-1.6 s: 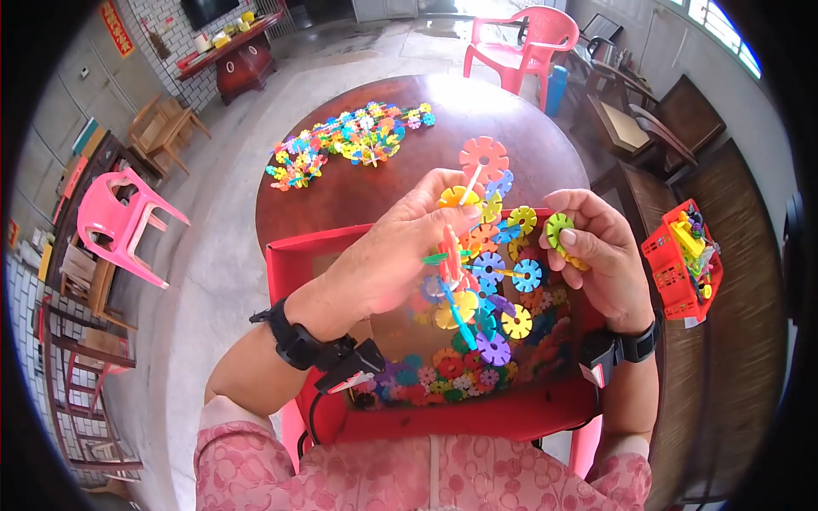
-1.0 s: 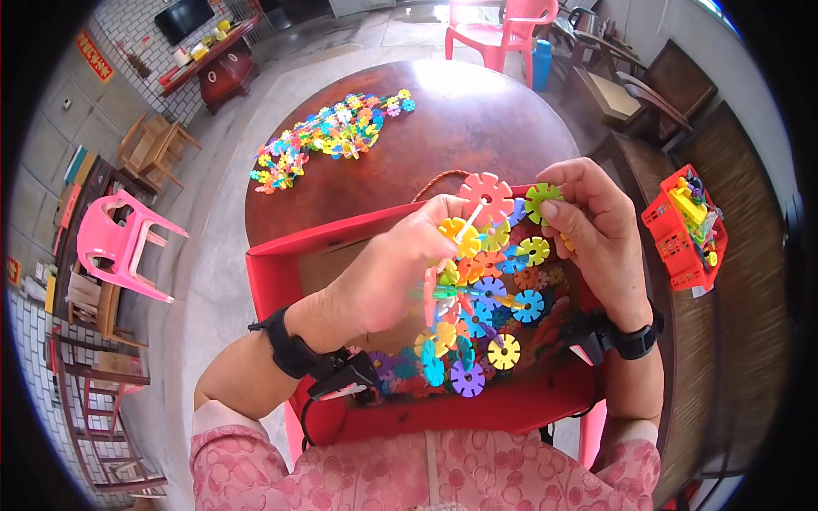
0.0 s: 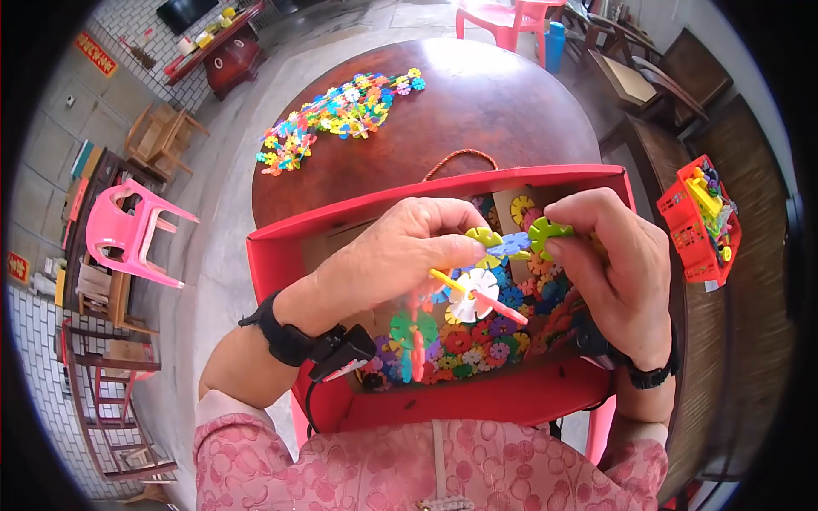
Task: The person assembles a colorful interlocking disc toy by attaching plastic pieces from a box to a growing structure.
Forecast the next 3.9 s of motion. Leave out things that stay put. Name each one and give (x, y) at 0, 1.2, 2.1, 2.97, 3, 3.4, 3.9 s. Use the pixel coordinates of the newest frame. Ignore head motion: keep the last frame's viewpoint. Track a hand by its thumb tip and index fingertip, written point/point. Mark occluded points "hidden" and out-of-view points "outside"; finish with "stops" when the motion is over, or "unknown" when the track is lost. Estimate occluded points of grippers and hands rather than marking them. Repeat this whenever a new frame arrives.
multicolored interlocking disc structure: (463, 291) (451, 311) (447, 313) (470, 292) (473, 293) (475, 301) (473, 295)
lime green plastic disc: (548, 238) (539, 251) (515, 250) (522, 230) stops
left hand: (477, 256)/(491, 250) (511, 284)/(521, 263) (500, 285)/(510, 266) (471, 265)/(472, 232) (470, 264)/(471, 231) (470, 263)/(468, 237) (472, 256)/(468, 234)
right hand: (558, 243)/(561, 218) (547, 255)/(552, 232) (524, 244)/(530, 233) (539, 237)/(546, 230) (540, 238)/(547, 230) stops

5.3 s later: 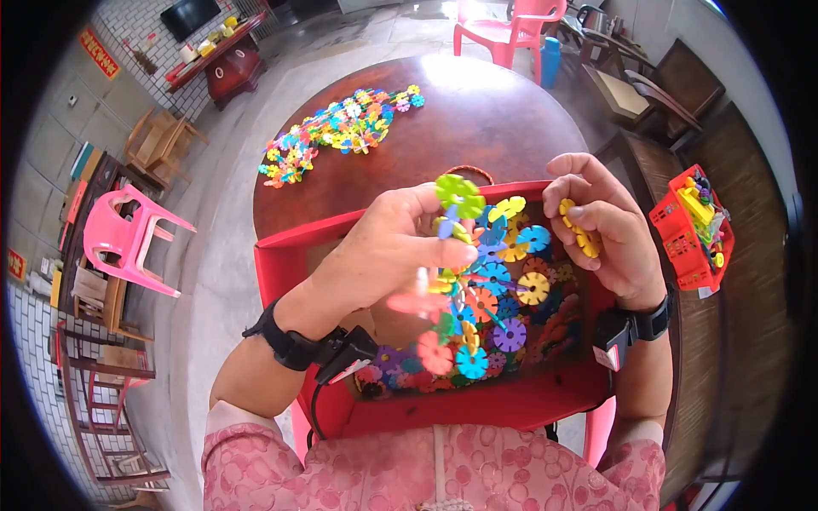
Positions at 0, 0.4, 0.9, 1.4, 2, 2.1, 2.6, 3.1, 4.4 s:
multicolored interlocking disc structure: (473, 281) (473, 263) (463, 262) (493, 295) (482, 298) (480, 301) (492, 318) (466, 336) (467, 335)
lime green plastic disc: (459, 195) (435, 171) (406, 141) (498, 201) (513, 245) (515, 255) (521, 257) (491, 326) (487, 358)
yellow plastic disc: (569, 213) (566, 208) (591, 188) (566, 211) (567, 237) (566, 240) (567, 245) (533, 265) (531, 267)
yellow plastic disc: (587, 243) (586, 240) (602, 236) (586, 247) hidden hidden hidden hidden hidden
left hand: (483, 257)/(474, 237) (464, 213)/(460, 202) (431, 178)/(454, 197) (502, 254)/(507, 223) (490, 286)/(507, 233) (492, 288)/(510, 233) (470, 265)/(518, 254) (497, 303)/(507, 298) (507, 300)/(513, 275)
right hand: (576, 202)/(554, 168) (570, 215)/(552, 169) (596, 194)/(584, 181) (571, 206)/(572, 197) (580, 232)/(572, 223) (579, 236)/(570, 224) (575, 244)/(572, 231) (541, 264)/(552, 255) (542, 266)/(552, 257)

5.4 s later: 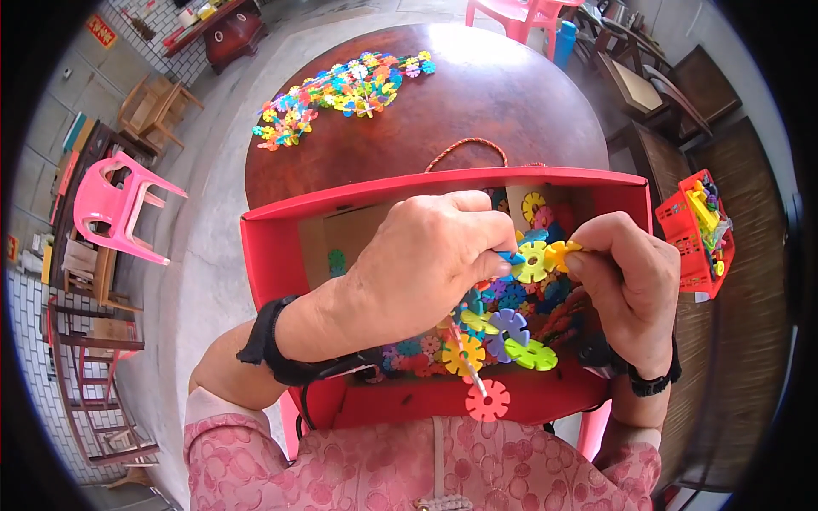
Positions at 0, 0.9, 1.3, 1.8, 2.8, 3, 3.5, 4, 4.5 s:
multicolored interlocking disc structure: (492, 319) (505, 276) (507, 275) (495, 269) (485, 216) (494, 237) (503, 272) (490, 272) (477, 214)
lime green plastic disc: (530, 354) (478, 290) (452, 284) (422, 278) (385, 196) (422, 229) (433, 278) (400, 244) (324, 102)
yellow plastic disc: (561, 254) (536, 183) (532, 182) (526, 191) (464, 82) (504, 119) (533, 168) (507, 146) hidden
yellow plastic disc: hidden (598, 218) (598, 201) (583, 219) (615, 235) (623, 240) (608, 248) (606, 240) hidden
left hand: (498, 266)/(498, 247) (501, 221)/(501, 212) (501, 214)/(504, 208) (494, 210)/(509, 199) (449, 125)/(461, 113) (471, 157)/(483, 152) (498, 193)/(506, 191) (475, 177)/(495, 182) (413, 101)/(447, 96)
right hand: (571, 261)/(583, 252) (607, 216)/(608, 182) (595, 213)/(595, 193) (596, 201)/(586, 197) (528, 246)/(527, 229) (622, 182)/(617, 175) (623, 191)/(619, 192) (612, 211)/(611, 200) (510, 274)/(507, 263)

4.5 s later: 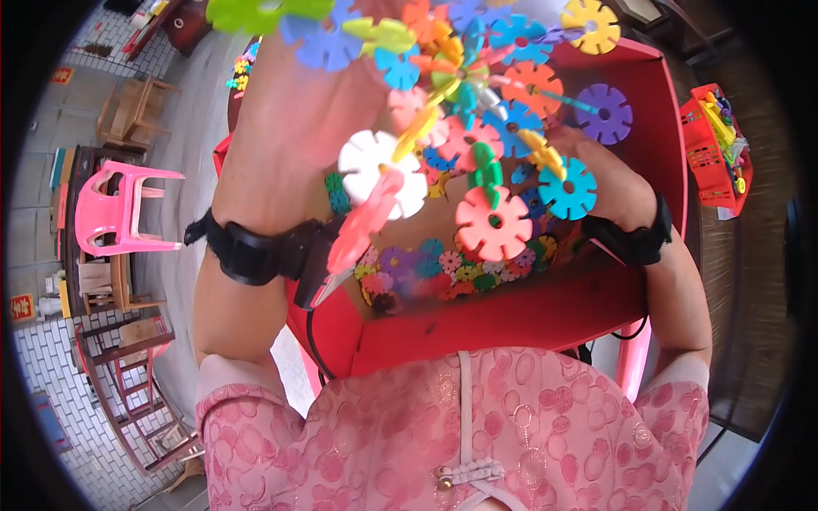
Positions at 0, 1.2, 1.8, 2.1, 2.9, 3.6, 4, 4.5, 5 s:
multicolored interlocking disc structure: (470, 92) (510, 54) (514, 58) (491, 45) (472, 65) (459, 17) (437, 14) (479, 77) (514, 159)
lime green plastic disc: (262, 10) hidden hidden outside (340, 59) outside (341, 11) (415, 107) (461, 223)
yellow plastic disc: hidden hidden hidden hidden outside outside outside outside (548, 109)
teal plastic disc: hidden hidden (434, 242) (471, 181) (598, 59) hidden hidden hidden hidden
white plastic disc: hidden (452, 118) (452, 118) (452, 118) (452, 118) (452, 118) (513, 87) (613, 50) (623, 99)
left hand: outside outside outside (375, 13)/outside outside outside outside outside (487, 102)/(504, 90)
right hand: (525, 175)/(520, 163) (434, 256)/(421, 252) (446, 249)/(446, 241) (482, 179)/(468, 164) (605, 54)/(595, 57) (493, 171)/(481, 156) (485, 98)/(446, 91) (616, 52)/(606, 46) (626, 97)/(627, 81)

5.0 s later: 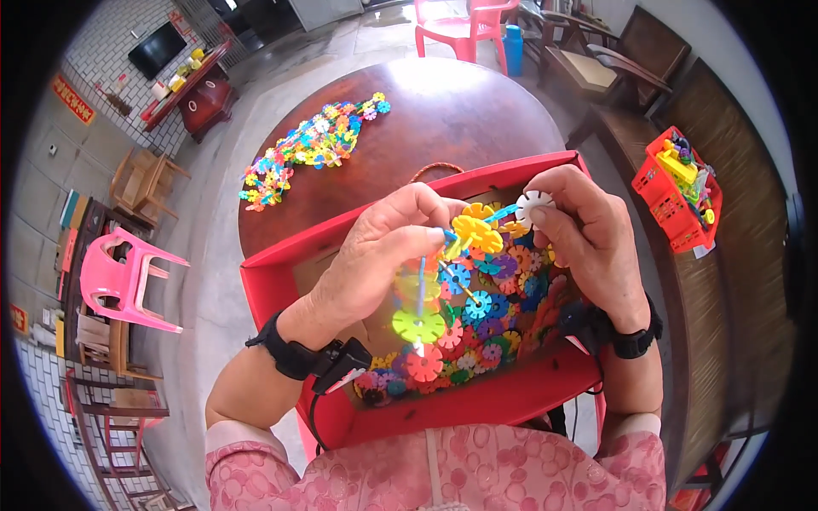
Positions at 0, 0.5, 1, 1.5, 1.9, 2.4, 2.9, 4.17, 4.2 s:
multicolored interlocking disc structure: (454, 275) (459, 300) (455, 306) (454, 320) (453, 325) (461, 312) (469, 322) (458, 311) (460, 310)
lime green plastic disc: (418, 324) (458, 362) (450, 366) (449, 383) (455, 391) (463, 369) (475, 377) (457, 375) (458, 375)
yellow plastic disc: (477, 233) (486, 305) (486, 315) (492, 329) (496, 326) (492, 327) (499, 333) (480, 332) (478, 330)
white plastic disc: (534, 210) (508, 254) (501, 247) (506, 255) (501, 254) (504, 249) (507, 257) (491, 254) (495, 251)
left hand: (432, 236)/(444, 224) (453, 254)/(455, 246) (445, 259)/(443, 250) (452, 264)/(444, 255) (452, 270)/(443, 262) (455, 261)/(451, 257) (459, 271)/(462, 260) (452, 272)/(448, 258) (451, 270)/(448, 255)
right hand: (539, 206)/(539, 191) (513, 253)/(514, 240) (514, 249)/(515, 241) (517, 260)/(522, 254) (512, 263)/(515, 256) (520, 253)/(519, 245) (521, 259)/(520, 251) (508, 256)/(511, 243) (511, 249)/(516, 236)

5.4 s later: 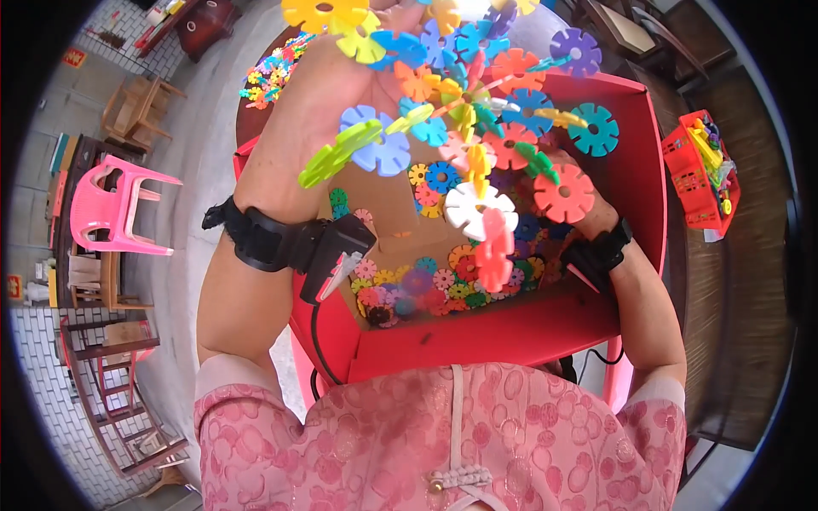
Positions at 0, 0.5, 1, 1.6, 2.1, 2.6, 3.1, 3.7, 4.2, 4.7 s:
multicolored interlocking disc structure: (470, 109) (476, 99) (468, 141) (509, 209) (510, 214) (517, 196) (513, 220) (509, 223) (466, 107) (456, 81)
lime green plastic disc: (340, 152) (388, 173) (349, 142) (477, 315) (472, 308) (467, 299) (461, 290) (441, 281) (503, 248) (512, 203)
yellow plastic disc: (325, 8) (357, 22) (412, 18) (447, 175) (504, 309) (495, 284) (498, 315) (486, 307) (461, 221) (445, 140)
yellow plastic disc: hidden hidden (603, 139) (605, 145) (607, 151) (619, 204) (620, 207) (596, 218) hidden hidden
teal plastic disc: hidden hidden (600, 86) (560, 95) (598, 97) (613, 164) (603, 160) (578, 162) outside outside
white plastic disc: hidden hidden (515, 6) (490, 79) (551, 235) (559, 257) (569, 265) (559, 267) (435, 24) outside
left hand: outside (417, 3)/(432, 5) (440, 48)/(450, 47) (471, 89)/(536, 117) (531, 154)/(536, 149) (514, 144)/(510, 126) (517, 153)/(507, 140) (523, 161)/(510, 149) outside outside
right hand: (518, 185)/(513, 167) (474, 193)/(461, 164) (601, 86)/(594, 93) (557, 103)/(552, 101) (602, 101)/(597, 100) (610, 168)/(621, 165) (606, 169)/(617, 163) (583, 175)/(591, 166) (531, 157)/(518, 143) (493, 186)/(484, 176)

